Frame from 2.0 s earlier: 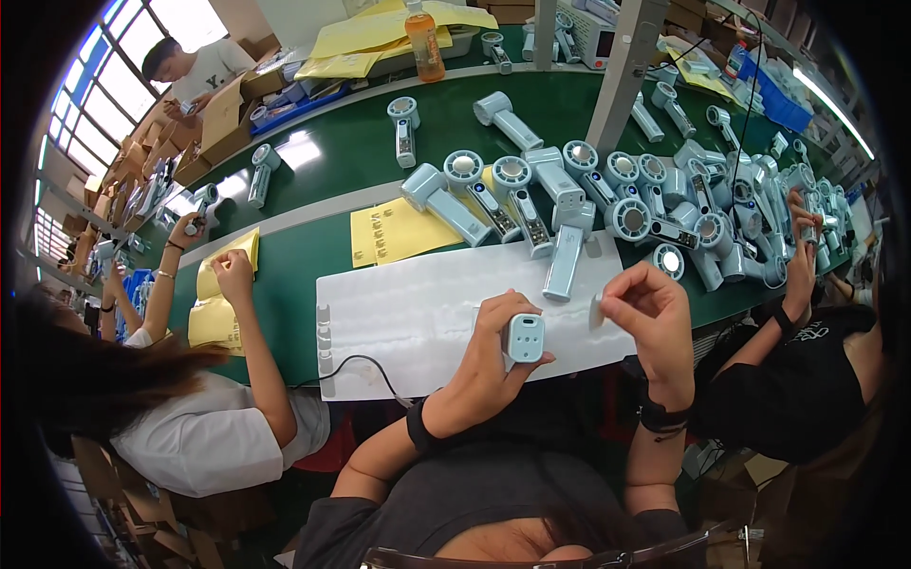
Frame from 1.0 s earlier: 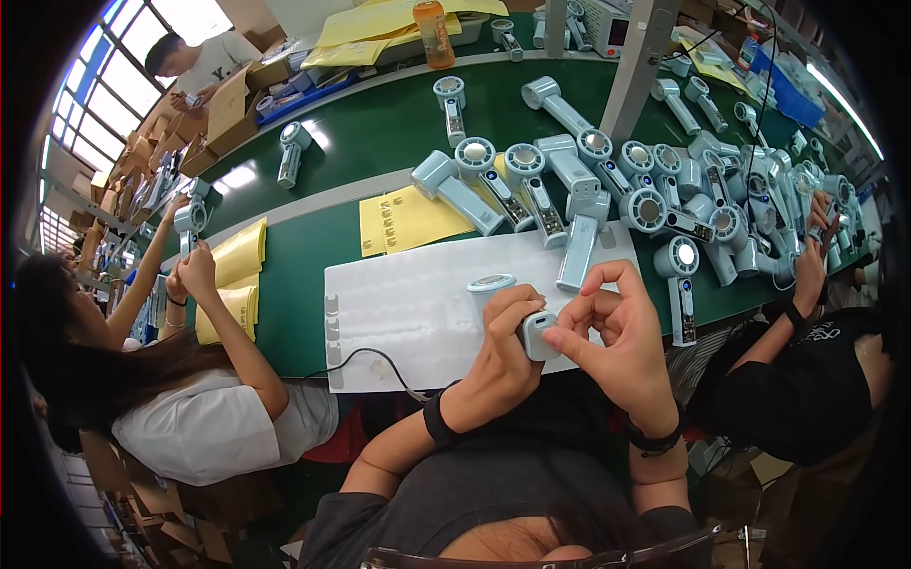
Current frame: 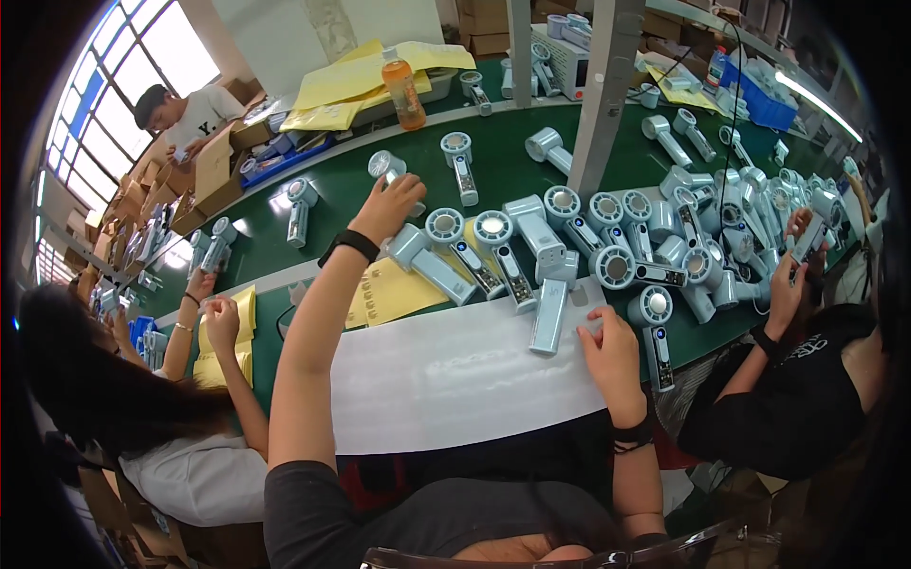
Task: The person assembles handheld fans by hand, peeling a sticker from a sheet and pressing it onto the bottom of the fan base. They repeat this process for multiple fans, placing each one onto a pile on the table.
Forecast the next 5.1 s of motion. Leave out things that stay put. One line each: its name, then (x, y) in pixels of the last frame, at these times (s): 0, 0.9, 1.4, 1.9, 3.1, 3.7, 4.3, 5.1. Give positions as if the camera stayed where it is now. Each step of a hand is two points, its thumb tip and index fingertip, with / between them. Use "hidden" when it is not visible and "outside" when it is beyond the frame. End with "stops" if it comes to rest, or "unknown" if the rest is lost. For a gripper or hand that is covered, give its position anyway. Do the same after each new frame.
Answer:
light blue handheld fan: (394, 179) (521, 168) stops
light blue handheld fan: (460, 165) (449, 116) (409, 251) (458, 345) (486, 377) (477, 371) (377, 188) (348, 229)
light blue handheld fan: (299, 211) (299, 211) (299, 211) (299, 211) (299, 211) (299, 211) (299, 211) (309, 182)
small gray sticker: (581, 296) (581, 296) (581, 296) (588, 295) (501, 409) (497, 412) hidden hidden
left hand: (404, 197)/(425, 186) (456, 124)/(450, 114) (413, 210)/(401, 203) (485, 356)/(466, 313) (508, 403)/(510, 367) (496, 400)/(512, 374) (388, 210)/(411, 193) (259, 197)/(229, 179)
right hand: (585, 328)/(594, 316) (586, 301)/(585, 292) (593, 310)/(598, 298) (586, 294)/(591, 286) (516, 400)/(550, 355) (523, 396)/(546, 357) (556, 359)/(560, 348) (433, 429)/(430, 417)

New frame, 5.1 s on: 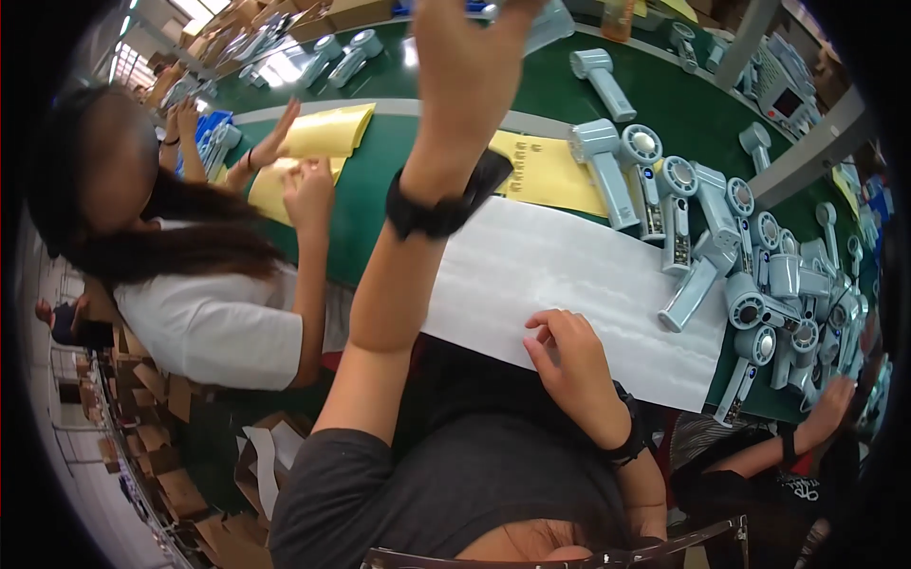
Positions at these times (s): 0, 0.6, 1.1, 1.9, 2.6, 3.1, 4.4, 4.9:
light blue handheld fan: (538, 23) (378, 335) (384, 280) (455, 273) (488, 284) hidden (604, 92) (604, 92)
light blue handheld fan: (502, 59) (502, 59) (502, 59) (502, 59) (502, 59) (502, 59) (502, 59) (644, 95)
small gray sticker: hidden (439, 223) (444, 216) (484, 313) (516, 313) (528, 315) hidden hidden
left hand: outside (396, 326)/(349, 306) (408, 293)/(370, 250) (501, 299)/(473, 265) (526, 307)/(515, 274) unknown
right hand: (531, 341)/(536, 326) (454, 224)/(455, 212) (451, 222)/(454, 216) (494, 307)/(513, 250) (522, 306)/(568, 262) (535, 309)/(575, 264) (556, 305)/(566, 289) (553, 298)/(559, 283)

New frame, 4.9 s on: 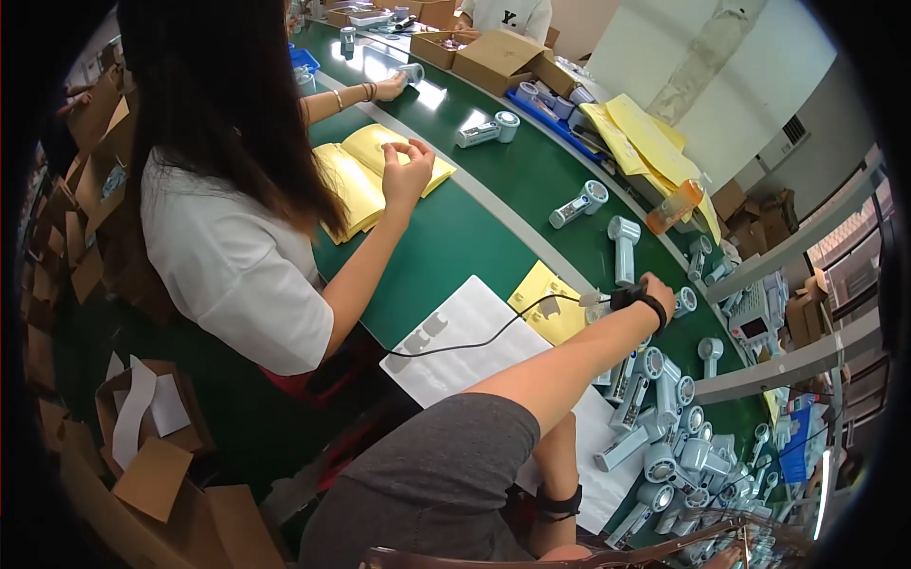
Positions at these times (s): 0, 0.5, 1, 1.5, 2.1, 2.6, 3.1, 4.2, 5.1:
light blue handheld fan: (679, 303) (716, 232) outside (330, 394) (362, 350) (544, 388) (572, 399) (561, 396) (550, 395)
small gray sticker: hidden hidden hidden hidden (443, 320) (559, 389) (556, 416) stops
left hand: (656, 317)/(655, 305) (704, 218)/(672, 184) (524, 289)/(460, 228) (398, 316)/(320, 255) (376, 327)/(331, 285) (515, 391)/(529, 353) (536, 410)/(563, 385) stops
right hand: (523, 408)/(533, 398) (478, 341)/(479, 325) (464, 328)/(477, 316) (461, 327)/(464, 315) (455, 320)/(459, 319) (569, 381)/(587, 373) (566, 411)/(595, 407) (558, 413)/(593, 412) (561, 411)/(591, 404)

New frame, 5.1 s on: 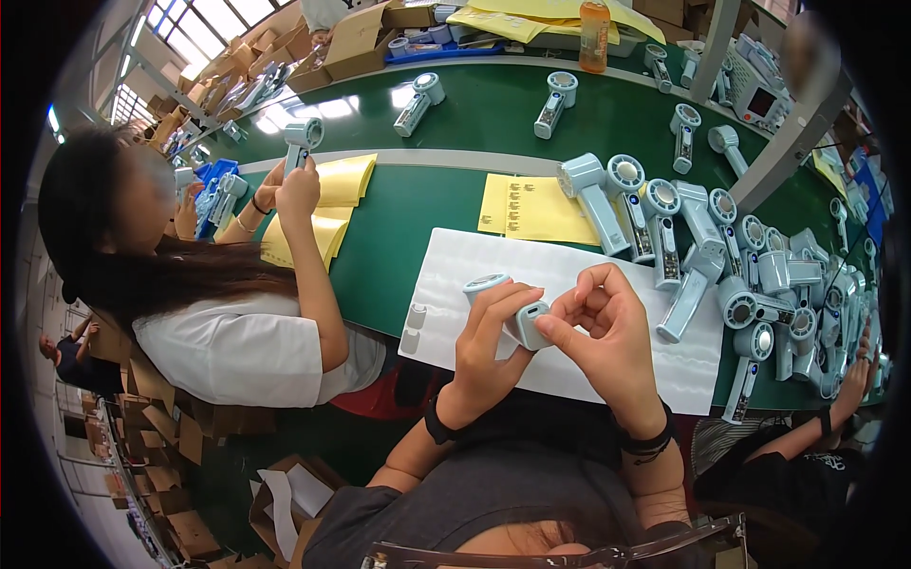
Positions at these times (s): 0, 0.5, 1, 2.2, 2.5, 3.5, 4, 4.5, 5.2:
light blue handheld fan: (511, 312) (555, 230) (520, 109) (566, 124) stops
light blue handheld fan: (555, 104) (555, 104) (555, 104) (397, 243) (359, 354) (360, 357) (509, 325) (530, 325) (528, 324)
light blue handheld fan: (685, 137) (685, 137) (685, 137) (548, 157) (546, 201) stops
small gray sticker: (416, 317) (416, 317) (416, 317) (416, 317) (416, 317) (406, 310) (545, 358) (558, 351) (558, 352)
left hand: (538, 331)/(533, 294) (560, 273)/(602, 256) (569, 146)/(558, 138) (372, 216)/(339, 192) (326, 376)/(316, 313) (342, 380)/(329, 321) (538, 352)/(530, 306) (551, 354)/(560, 311) (551, 355)/(559, 313)
right hand: (539, 321)/(574, 293) (598, 288)/(620, 284) (630, 311)/(645, 299) (578, 202)/(568, 194) (511, 288)/(502, 279) (416, 304)/(416, 296) (554, 339)/(577, 288) (558, 344)/(596, 307) (556, 342)/(594, 311)

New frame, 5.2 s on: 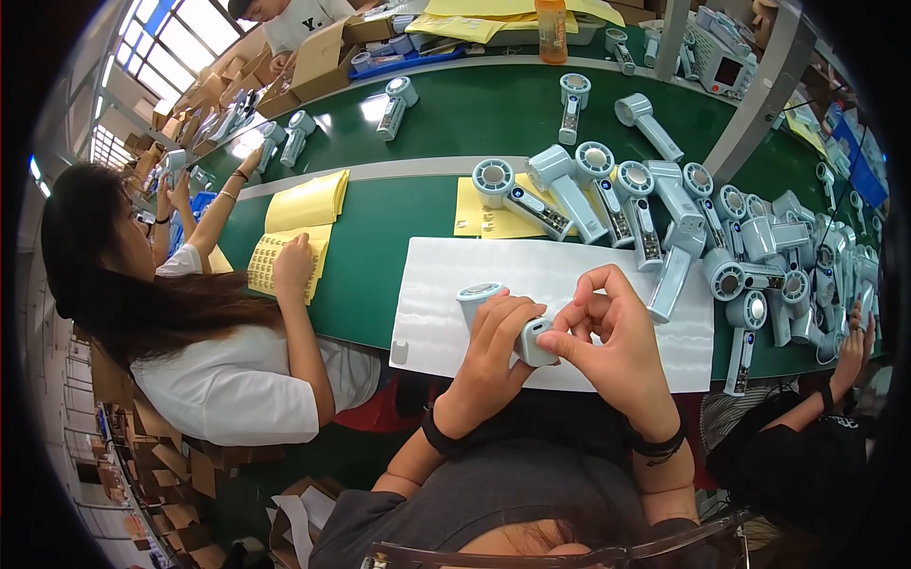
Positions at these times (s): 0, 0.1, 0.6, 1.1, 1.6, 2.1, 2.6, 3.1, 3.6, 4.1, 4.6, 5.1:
light blue handheld fan: (510, 323) (512, 323) (513, 320) (517, 165) (477, 112) (524, 113) stops
light blue handheld fan: (572, 107) (572, 107) (572, 107) (572, 107) (572, 107) (658, 107) (458, 356) (349, 403) (339, 387) (345, 386) (394, 375) (406, 367)
small gray sticker: (539, 347) (544, 349) (558, 343) hidden hidden hidden hidden hidden hidden hidden hidden hidden
small gray sticker: (400, 351) (400, 351) (400, 351) (400, 351) (400, 351) (400, 351) (400, 351) (400, 351) (398, 351) (392, 334) (441, 388) (469, 385)
left hand: (538, 351)/(539, 308) (548, 347)/(540, 310) (547, 345)/(541, 305) (519, 219)/(552, 194) (502, 141)/(516, 126) (542, 226)/(547, 182) (488, 352)/(452, 295) (354, 383)/(335, 368) (366, 370)/(336, 361) (400, 380)/(351, 361) (468, 368)/(448, 334) unknown
right hand: (538, 338)/(573, 302) (541, 338)/(576, 302) (541, 337)/(576, 304) (584, 284)/(608, 274) (638, 238)/(648, 227) (641, 126)/(640, 123) (488, 343)/(470, 323) (432, 354)/(423, 333) (415, 359)/(411, 348) (406, 321)/(411, 317) (452, 371)/(478, 317) (479, 364)/(512, 318)

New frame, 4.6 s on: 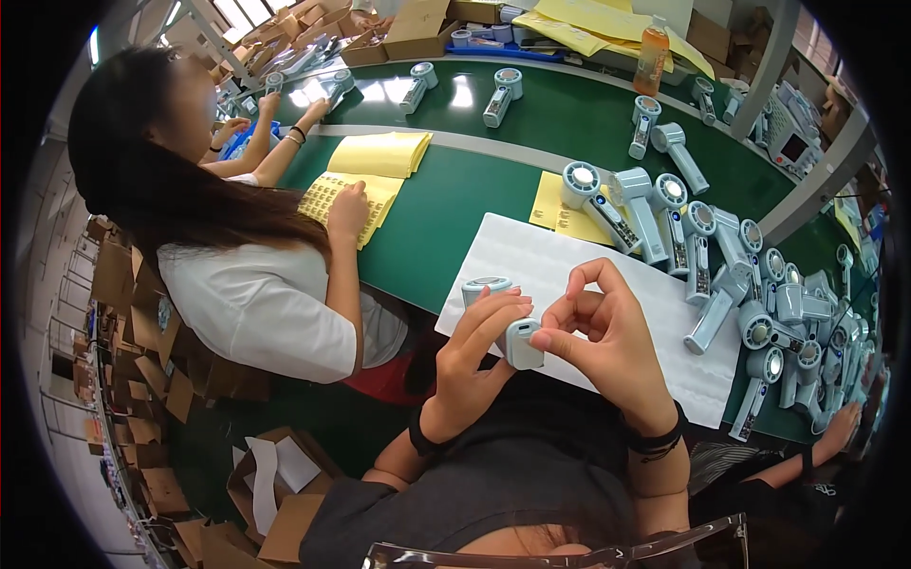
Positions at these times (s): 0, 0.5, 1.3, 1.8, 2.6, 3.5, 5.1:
light blue handheld fan: (507, 321) (536, 311) (594, 290) (642, 103) (683, 130) stops
light blue handheld fan: (643, 125) (643, 125) (643, 125) (643, 125) (714, 100) (536, 147) (553, 180)
light blue handheld fan: (503, 95) (503, 95) (503, 95) (503, 95) (503, 95) (509, 132) (520, 167)
white sticker backing sheet: (591, 316) (591, 316) (591, 316) (591, 316) (591, 316) (591, 316) (609, 320)
small gray sticker: (527, 351) (553, 354) hidden hidden hidden hidden hidden
right hand: (530, 340)/(565, 295) (556, 340)/(595, 305) (624, 339)/(644, 303) (669, 320)/(676, 309) (673, 338)/(676, 331) (593, 343)/(602, 325) (684, 285)/(701, 250)

